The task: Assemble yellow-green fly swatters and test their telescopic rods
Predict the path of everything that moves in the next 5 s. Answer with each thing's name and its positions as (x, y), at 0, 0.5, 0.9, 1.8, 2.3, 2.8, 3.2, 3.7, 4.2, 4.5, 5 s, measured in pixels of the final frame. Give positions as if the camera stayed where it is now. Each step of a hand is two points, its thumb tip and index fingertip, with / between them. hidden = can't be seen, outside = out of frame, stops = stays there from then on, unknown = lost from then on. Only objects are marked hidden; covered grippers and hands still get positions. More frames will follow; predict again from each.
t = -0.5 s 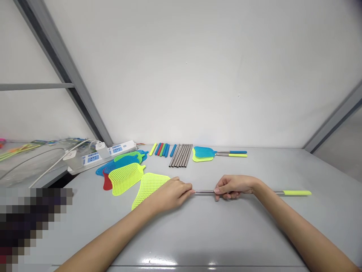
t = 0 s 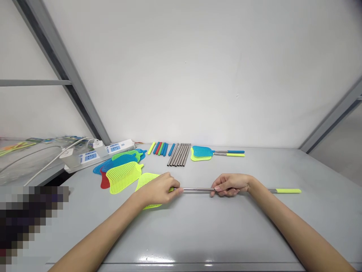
yellow-green telescopic fly swatter: (206, 190) (206, 192) (206, 195) (201, 202) (199, 199) (200, 192) (203, 183) (207, 182) (210, 184) (212, 188) (210, 189)
left hand: (182, 191)/(171, 197) (187, 195)/(180, 202) (189, 198)/(182, 206) (193, 203)/(186, 210) (197, 202)/(196, 207) (185, 182)/(185, 186) (169, 164)/(168, 159) (171, 166)/(175, 168) (178, 172)/(179, 173) (183, 178)/(184, 179) (186, 179)/(187, 181)
right hand: (217, 190)/(213, 197) (218, 192)/(215, 199) (216, 195)/(214, 203) (207, 200)/(207, 210) (205, 197)/(203, 207) (208, 196)/(206, 204) (213, 185)/(210, 193) (217, 185)/(214, 193) (221, 187)/(220, 194) (219, 190)/(218, 198) (216, 191)/(214, 199)

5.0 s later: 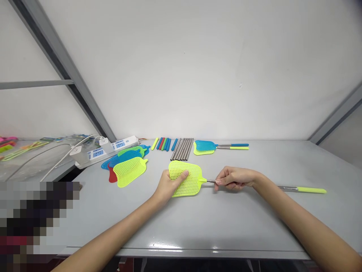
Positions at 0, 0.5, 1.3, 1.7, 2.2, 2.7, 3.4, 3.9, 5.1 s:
yellow-green telescopic fly swatter: (212, 181) (210, 181) (206, 183) (210, 185) (217, 184) (211, 173) (213, 173) (209, 174) (209, 175)
left hand: (188, 173)/(190, 174) (186, 171)/(188, 173) (188, 172)/(190, 174) (187, 170)/(190, 173) (183, 166)/(189, 167) (164, 154)/(165, 152) (159, 153)/(154, 151) (158, 153)/(153, 151) unknown
right hand: (218, 183)/(216, 191) (215, 182)/(213, 192) (210, 183)/(211, 192) (210, 182)/(212, 193) (212, 175)/(209, 188) (220, 176)/(219, 186) (224, 176)/(223, 184) (219, 176)/(218, 184) (220, 175)/(218, 184)

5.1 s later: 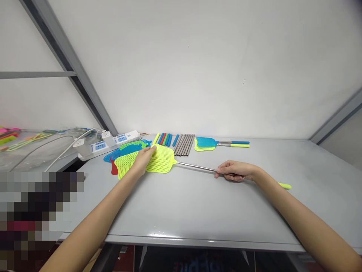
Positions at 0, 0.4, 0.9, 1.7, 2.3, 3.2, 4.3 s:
right hand: (219, 171)/(218, 179) (219, 172)/(217, 180) (219, 173)/(221, 182) (218, 174)/(221, 183) (217, 175)/(220, 183) (217, 175)/(220, 184) (217, 176)/(221, 186)

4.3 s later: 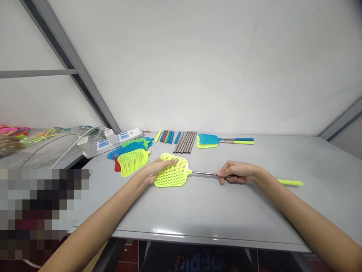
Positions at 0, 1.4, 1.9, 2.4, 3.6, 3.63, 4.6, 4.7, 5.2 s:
yellow-green telescopic fly swatter: (212, 174) (212, 172) (213, 181) (214, 179) (209, 183) (209, 183) (204, 187) (204, 185) (205, 180)
left hand: (180, 160)/(182, 162) (190, 170)/(192, 162) (199, 186)/(190, 190) (198, 185)/(190, 190) (197, 186)/(189, 189) (197, 186)/(189, 189) (199, 189)/(189, 192) (198, 188)/(188, 191) (188, 182)/(183, 187)
right hand: (219, 174)/(224, 184) (218, 169)/(218, 182) (226, 182)/(227, 188) (228, 179)/(232, 185) (217, 183)/(225, 191) (217, 183)/(225, 191) (211, 192)/(210, 194) (212, 190)/(212, 195) (219, 182)/(217, 188)

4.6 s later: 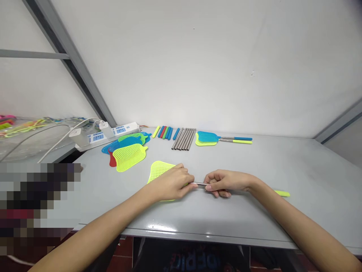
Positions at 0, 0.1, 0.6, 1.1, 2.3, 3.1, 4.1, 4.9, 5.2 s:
yellow-green telescopic fly swatter: (202, 184) (202, 183) (204, 177) (205, 177) (204, 185) (202, 183) (206, 181) (206, 188) (206, 188)
left hand: (197, 187)/(187, 190) (196, 185)/(186, 189) (187, 179)/(181, 184) (188, 180)/(182, 186) (189, 183)/(187, 189) (198, 187)/(190, 192) (195, 187)/(187, 192) (198, 192)/(190, 195) (198, 192)/(190, 196)
right hand: (209, 190)/(208, 192) (210, 187)/(210, 192) (217, 180)/(215, 186) (218, 176)/(222, 185) (213, 186)/(221, 191) (209, 186)/(214, 192) (216, 180)/(224, 188) (212, 187)/(221, 193) (212, 188)/(220, 193)

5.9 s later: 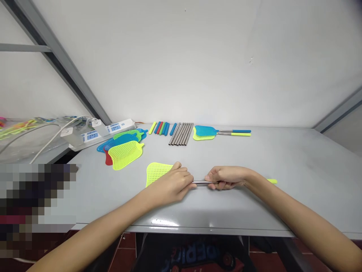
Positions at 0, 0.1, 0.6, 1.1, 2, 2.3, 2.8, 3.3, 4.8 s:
yellow-green telescopic fly swatter: (202, 182) (201, 182) (202, 179) (200, 173) (196, 174) (197, 173) (195, 171) (195, 173) (196, 155)
left hand: (196, 187)/(187, 191) (196, 187)/(186, 190) (196, 182)/(195, 184) (191, 178)/(185, 181) (187, 176)/(181, 184) (186, 177)/(180, 182) (182, 176)/(178, 179) (183, 175)/(179, 182) (183, 157)/(178, 163)
right hand: (205, 180)/(214, 189) (205, 179)/(212, 191) (212, 177)/(212, 185) (221, 170)/(222, 176) (218, 170)/(218, 176) (219, 168)/(218, 175) (217, 168)/(213, 173) (217, 170)/(213, 173) (226, 152)/(232, 160)

